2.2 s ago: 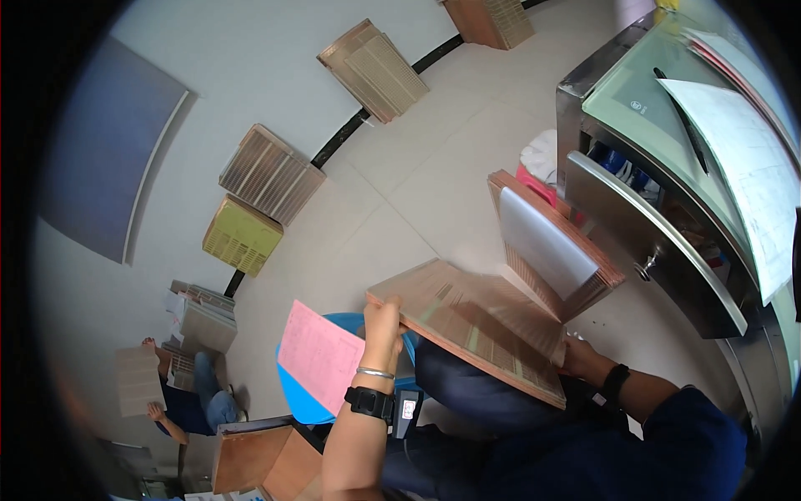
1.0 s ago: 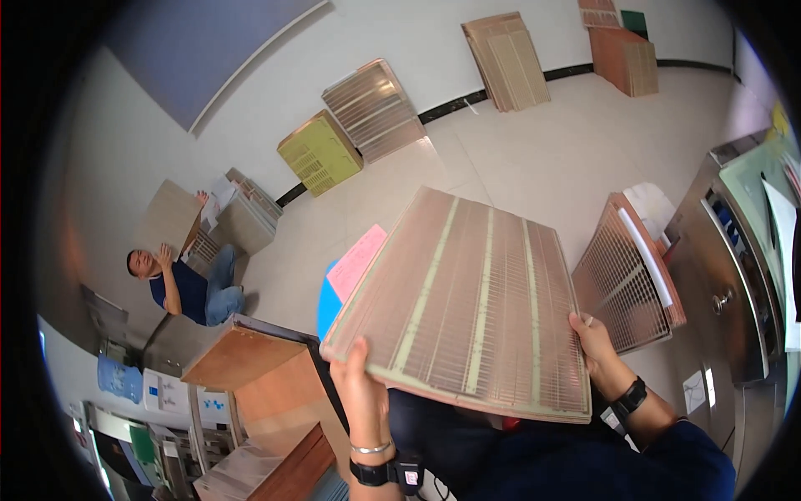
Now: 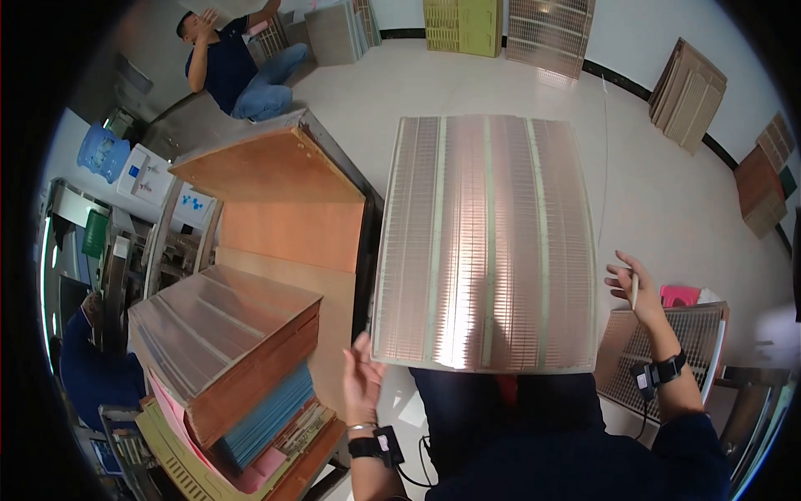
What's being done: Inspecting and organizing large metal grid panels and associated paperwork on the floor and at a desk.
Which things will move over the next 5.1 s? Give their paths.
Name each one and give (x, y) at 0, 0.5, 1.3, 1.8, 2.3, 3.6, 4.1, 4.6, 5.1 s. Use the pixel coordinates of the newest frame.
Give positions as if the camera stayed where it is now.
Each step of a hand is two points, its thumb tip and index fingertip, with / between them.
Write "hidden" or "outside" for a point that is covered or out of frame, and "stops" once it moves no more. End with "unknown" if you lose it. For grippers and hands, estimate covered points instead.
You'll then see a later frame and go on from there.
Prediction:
copper grid panel: (486, 242) (490, 243) (499, 233) (509, 216) (505, 205) (568, 286) (559, 231) (470, 221) (451, 230)
white pen-shaped tool: (633, 291) (572, 363) (663, 326) (681, 332) (691, 355) (738, 160) (722, 268) (682, 360) (662, 370)
left hand: (347, 348)/(369, 333) (372, 300)/(369, 303) (369, 355)/(384, 371) (368, 360)/(385, 368) (309, 337)/(334, 318) (334, 328)/(345, 277) (399, 328)/(404, 292) (324, 336)/(320, 306) (315, 352)/(309, 325)
right hand: (619, 270)/(616, 255) (582, 337)/(589, 313) (645, 297)/(632, 287) (676, 290)/(662, 280) (688, 310)/(671, 296) (730, 236)/(715, 206) (690, 281)/(680, 260) (665, 322)/(655, 290) (638, 339)/(625, 301)

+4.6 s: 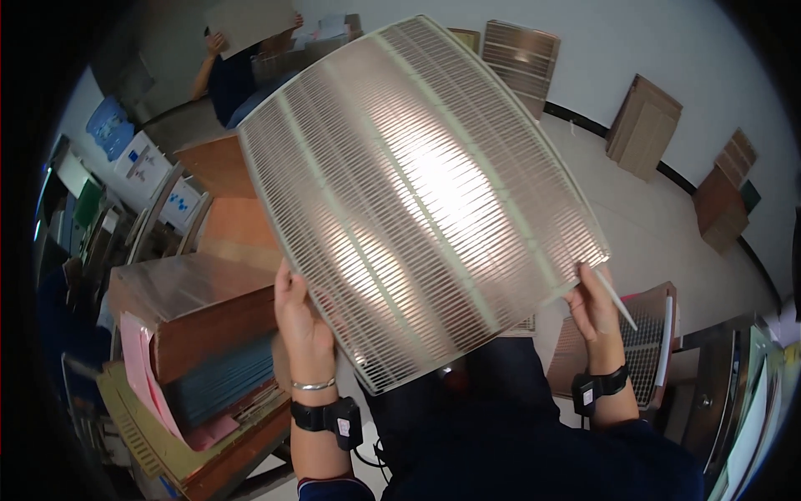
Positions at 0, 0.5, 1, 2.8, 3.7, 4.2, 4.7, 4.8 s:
copper grid panel: (419, 200) (406, 206) (370, 182) (515, 237) (381, 161) (234, 183) (196, 285) (196, 285)
white pen-shaped tool: (616, 301) (594, 306) (579, 309) hidden (606, 247) (311, 181) (246, 301) (257, 298)
left hand: (295, 272)/(296, 251) (285, 293)/(283, 272) (290, 315)/(281, 294) (331, 187)/(338, 167) (286, 236)/(284, 212) (314, 353)/(320, 342) (323, 351)/(332, 343) (323, 343)/(332, 336)
right hand: (588, 265)/(575, 244) (561, 275)/(547, 252) (547, 288)/(539, 267) (660, 218)/(650, 190) (567, 191)/(541, 177) (278, 155)/(281, 159) (230, 305)/(216, 284) (239, 298)/(225, 281)

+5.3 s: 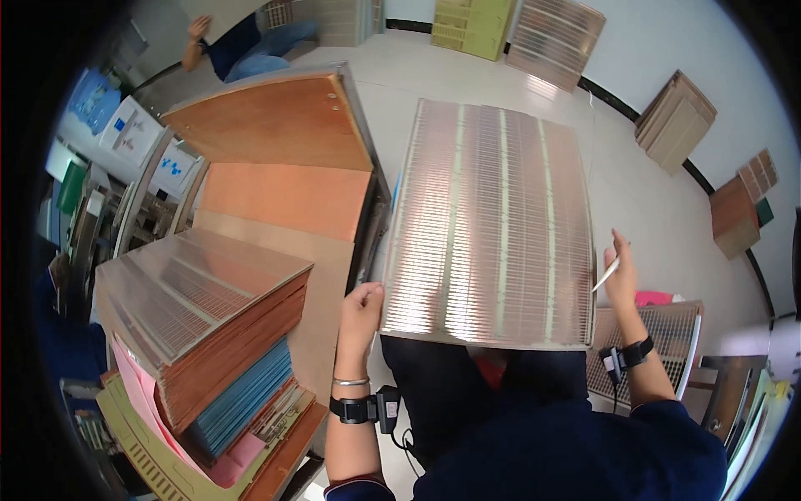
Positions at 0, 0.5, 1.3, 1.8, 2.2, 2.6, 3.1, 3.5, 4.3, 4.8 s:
copper grid panel: (491, 225) (508, 227) (555, 214) (557, 139) (528, 237) (511, 240) (519, 243) (523, 245) (531, 267) (491, 152)
white pen-shaped tool: (606, 274) (568, 305) (646, 292) (620, 300) (695, 276) (690, 281) (682, 288) (680, 300) (705, 245) (665, 267)
left hand: (378, 289)/(385, 289) (374, 280)/(367, 291) (354, 281)/(376, 301) (386, 282)/(402, 251) (348, 308)/(363, 291) (347, 306)/(361, 289) (318, 341)/(326, 327) (301, 350)/(311, 334) (278, 248)/(278, 226) (398, 305)/(397, 254)
right hand: (598, 252)/(603, 233) (574, 278)/(582, 257) (634, 265)/(621, 247) (603, 261)/(592, 234) (677, 238)/(669, 226) (670, 243)/(658, 233) (657, 264)/(651, 270) (651, 272)/(643, 274) (678, 217)/(657, 204) (643, 213)/(628, 195)

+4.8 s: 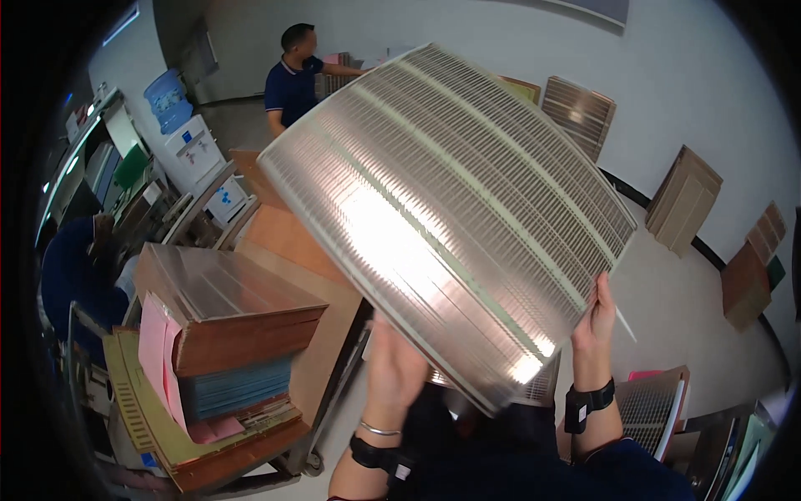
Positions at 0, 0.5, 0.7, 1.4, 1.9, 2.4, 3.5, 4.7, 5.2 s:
copper grid panel: (451, 219) (432, 235) (433, 239) (392, 223) (377, 209) (297, 201) (219, 278) stops
copper grid panel: hidden hidden hidden hidden hidden (459, 301) (459, 301) (500, 295) (506, 235)
white pen-shaped tool: (625, 323) (608, 323) (597, 336) (567, 344) (558, 340) (396, 219) (448, 287) (617, 363) (602, 357)
left hand: (377, 311)/(386, 283) (353, 315)/(353, 291) (339, 321)/(340, 300) (319, 343)/(317, 322) (325, 335)/(322, 316) (327, 348)/(325, 333) (395, 345)/(389, 337) (388, 336)/(394, 342) (373, 315)/(398, 308)
right hand: (602, 276)/(588, 262) (578, 298)/(564, 282) (562, 308)/(548, 291) (530, 328)/(516, 310) (526, 318)/(516, 305) (360, 209)/(360, 218) (422, 274)/(412, 252) (601, 342)/(594, 327) (583, 325)/(573, 311)

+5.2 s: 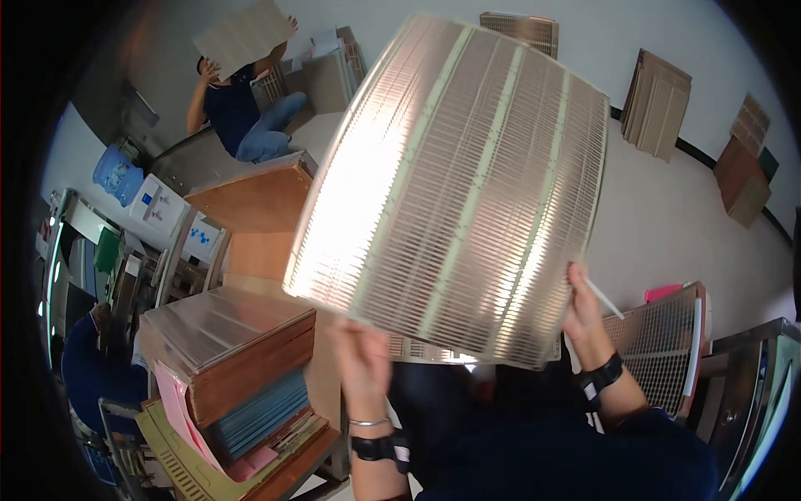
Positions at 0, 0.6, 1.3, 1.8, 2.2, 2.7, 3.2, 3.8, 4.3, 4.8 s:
copper grid panel: (457, 194) (437, 228) (417, 250) (408, 254) (416, 270) (406, 268) (444, 309) (400, 238) (390, 218) (388, 234)
white pen-shaped tool: (602, 297) (656, 274) (635, 290) (635, 271) (641, 238) (644, 223) (635, 224) (624, 227) (567, 255) (588, 263)
left hand: (341, 321)/(366, 305) (321, 348)/(338, 331) (305, 372)/(321, 358) (289, 369)/(306, 351) (286, 350)/(314, 331) (280, 350)/(305, 332) (286, 331)/(277, 315) (300, 310)/(298, 285) (405, 334)/(401, 308) (349, 353)/(354, 335)
right hand: (572, 267)/(559, 253) (634, 240)/(619, 230) (610, 264)/(601, 260) (604, 236)/(587, 233) (609, 216)/(594, 209) (605, 205)/(592, 210) (626, 152)/(609, 148) (577, 202)/(564, 200) (534, 221)/(522, 213) (553, 240)/(542, 236)

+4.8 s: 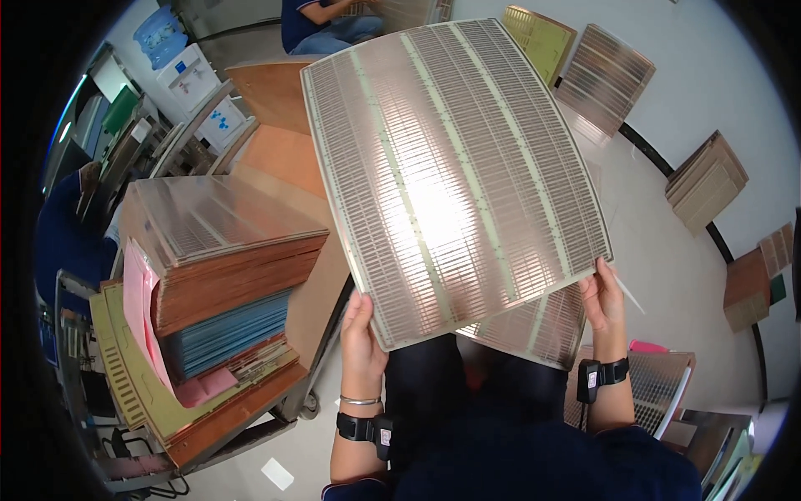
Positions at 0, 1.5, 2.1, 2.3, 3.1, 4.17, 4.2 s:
copper grid panel: (457, 182) (447, 158) (441, 138) (439, 126) (372, 88) (218, 223) (218, 223)
white pen-shaped tool: (627, 293) (615, 316) (612, 309) (607, 303) (564, 239) (300, 256) (310, 257)
left hand: (365, 295)/(376, 275) (346, 301)/(367, 292) (346, 301)/(369, 300) (340, 303)/(364, 302) (328, 264)/(341, 250) (356, 295)/(366, 290) (359, 293)/(369, 288)
right hand: (605, 258)/(596, 250) (593, 284)/(582, 269) (591, 276)/(581, 267) (590, 275)/(580, 266) (516, 205)/(497, 188) (278, 245)/(261, 221) (285, 245)/(266, 221)

